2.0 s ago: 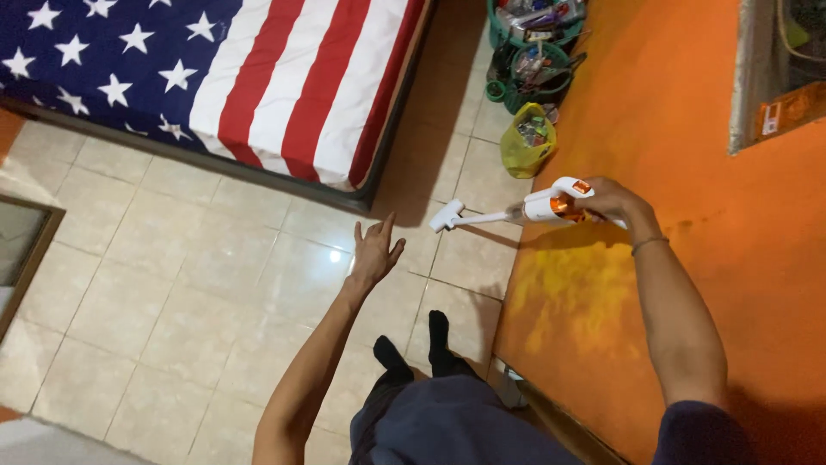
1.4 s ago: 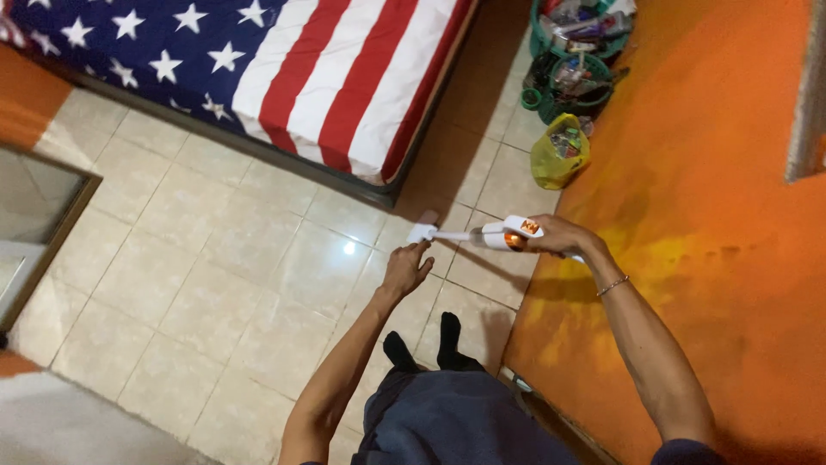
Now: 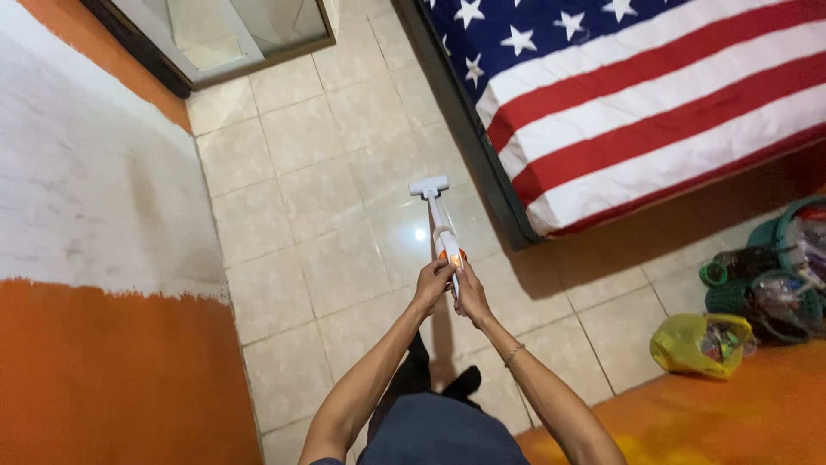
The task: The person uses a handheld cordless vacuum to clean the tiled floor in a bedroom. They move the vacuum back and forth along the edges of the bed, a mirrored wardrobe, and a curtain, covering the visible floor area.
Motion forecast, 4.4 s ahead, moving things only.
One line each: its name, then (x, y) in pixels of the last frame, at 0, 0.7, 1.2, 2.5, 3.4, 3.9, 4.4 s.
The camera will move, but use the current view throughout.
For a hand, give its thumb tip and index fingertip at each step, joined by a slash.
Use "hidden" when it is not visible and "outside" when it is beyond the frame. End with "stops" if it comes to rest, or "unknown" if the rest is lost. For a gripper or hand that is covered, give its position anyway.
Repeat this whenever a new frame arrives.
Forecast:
white and orange cordless stick vacuum: (447, 244) (409, 163) (398, 98) outside outside outside outside
left hand: (457, 264)/(453, 262) (429, 183)/(425, 180) (410, 128)/(407, 124) (382, 26)/(378, 22) outside outside outside
right hand: (460, 268)/(453, 261) (427, 170)/(418, 178) (410, 101)/(407, 99) outside outside outside outside

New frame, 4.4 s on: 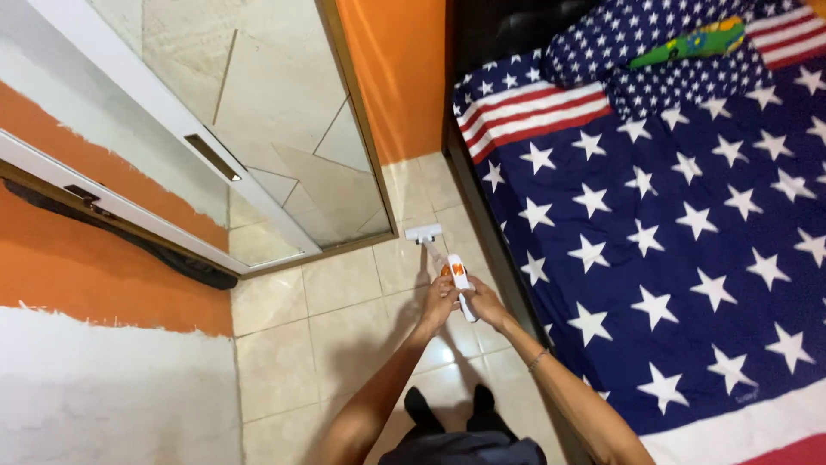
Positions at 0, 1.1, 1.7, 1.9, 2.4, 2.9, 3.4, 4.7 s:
white and orange cordless stick vacuum: (450, 266) (416, 175) (413, 172) (412, 178) (401, 189) (407, 189) (426, 202) (435, 236)
left hand: (460, 287)/(452, 276) (424, 197)/(418, 190) (417, 190)/(409, 183) (415, 194)/(407, 186) (402, 216)/(403, 202) (414, 210)/(409, 193) (431, 222)/(426, 207) (434, 252)/(430, 234)
right hand: (463, 290)/(460, 277) (423, 191)/(424, 185) (417, 190)/(418, 186) (417, 199)/(416, 194) (407, 214)/(406, 205) (409, 210)/(410, 203) (430, 221)/(430, 216) (443, 257)/(444, 250)

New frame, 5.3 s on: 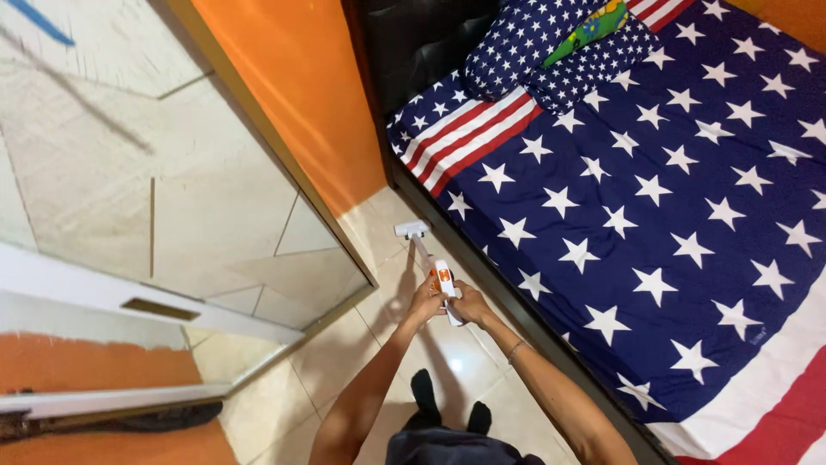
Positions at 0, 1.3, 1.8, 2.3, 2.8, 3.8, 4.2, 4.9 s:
white and orange cordless stick vacuum: (438, 270) (448, 396) (463, 411) (457, 324) (466, 311) (384, 359) (453, 332) (464, 277)
left hand: (449, 293)/(440, 272) (461, 417)/(453, 386) (473, 435)/(472, 413) (468, 340)/(466, 335) (480, 326)/(476, 321) (447, 361)/(440, 353) (469, 344)/(466, 339) (481, 288)/(476, 286)
right hand: (447, 298)/(446, 287) (461, 433)/(461, 418) (476, 456)/(475, 440) (468, 354)/(469, 344) (479, 335)/(478, 326) (398, 391)/(396, 378) (471, 359)/(466, 348) (483, 296)/(476, 291)

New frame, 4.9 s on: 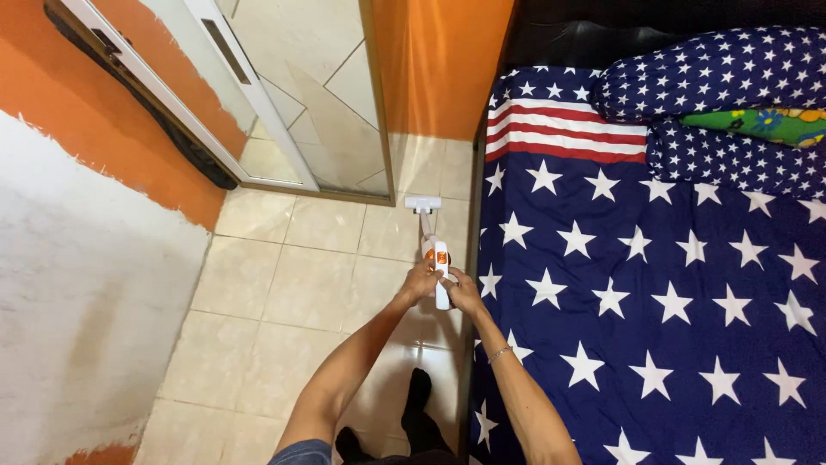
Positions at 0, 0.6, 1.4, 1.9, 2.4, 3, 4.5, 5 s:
white and orange cordless stick vacuum: (436, 252) (374, 293) (352, 298) (359, 293) (306, 361) (279, 348) (264, 343) (197, 462)
left hand: (444, 271)/(442, 267) (380, 312)/(381, 306) (356, 325)/(358, 316) (363, 318)/(363, 308) (319, 379)/(321, 368) (293, 367)/(296, 357) (270, 363)/(274, 352) outside
right hand: (440, 278)/(439, 270) (374, 320)/(376, 312) (347, 334)/(351, 324) (354, 326)/(358, 316) (300, 401)/(307, 384) (274, 385)/(279, 370) (258, 377)/(269, 362) outside

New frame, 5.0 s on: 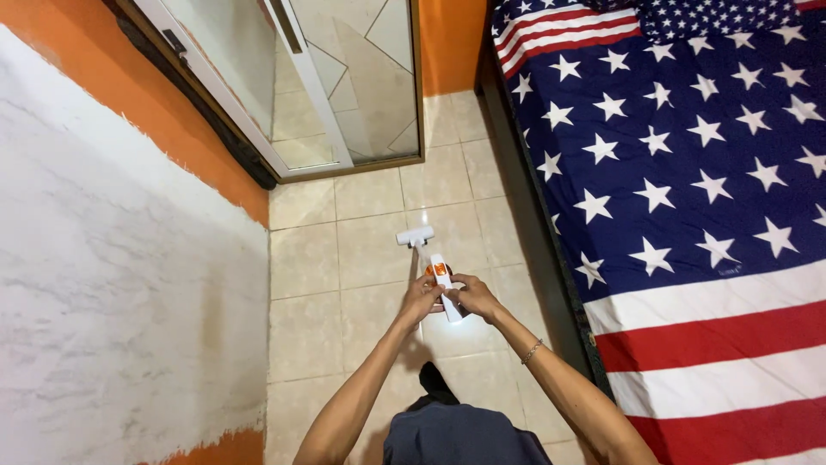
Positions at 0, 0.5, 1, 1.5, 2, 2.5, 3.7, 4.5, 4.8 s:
white and orange cordless stick vacuum: (435, 266) (457, 285) (450, 262) (430, 220) (431, 222) (494, 312) (554, 235) (566, 207) (584, 219)
left hand: (445, 285)/(441, 279) (465, 306)/(460, 298) (456, 285)/(454, 280) (435, 241)/(434, 236) (437, 242)/(437, 236) (504, 333)/(500, 320) (561, 261)/(557, 253) (577, 223)/(569, 220) (592, 233)/(583, 230)
right hand: (449, 290)/(447, 282) (468, 317)/(466, 304) (460, 292)/(459, 283) (438, 245)/(438, 238) (442, 248)/(440, 241) (510, 344)/(505, 332) (569, 264)/(565, 254) (584, 227)/(579, 222) (601, 238)/(596, 232)

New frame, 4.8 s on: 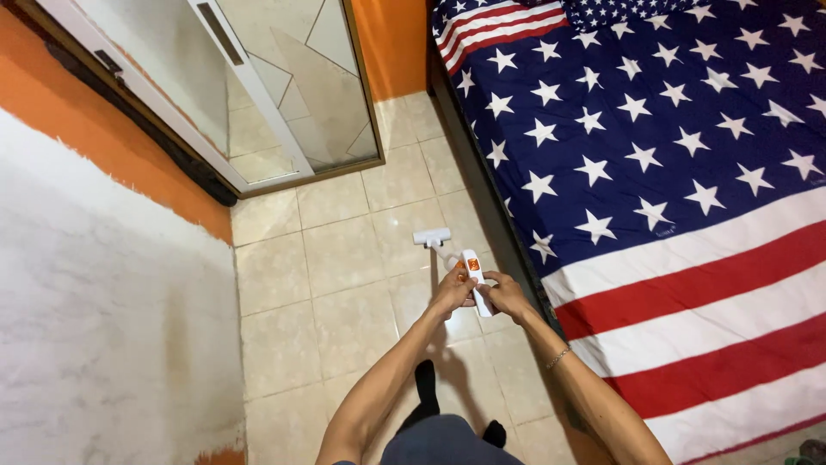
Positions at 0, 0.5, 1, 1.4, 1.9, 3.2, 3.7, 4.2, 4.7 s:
white and orange cordless stick vacuum: (466, 264) (464, 330) (453, 308) (444, 262) (442, 253) (461, 252) (456, 227) (446, 224) (447, 228)
left hand: (476, 278)/(471, 273) (476, 346)/(471, 338) (464, 327)/(459, 319) (455, 284)/(451, 280) (450, 273)/(448, 272) (473, 270)/(467, 265) (466, 248)/(462, 243) (457, 244)/(453, 240) (455, 246)/(452, 243)
right hand: (480, 286)/(478, 278) (481, 364)/(475, 349) (467, 343)/(463, 330) (457, 292)/(454, 282) (453, 278)/(453, 269) (469, 276)/(472, 265) (464, 253)/(463, 244) (457, 248)/(456, 240) (455, 250)/(457, 240)

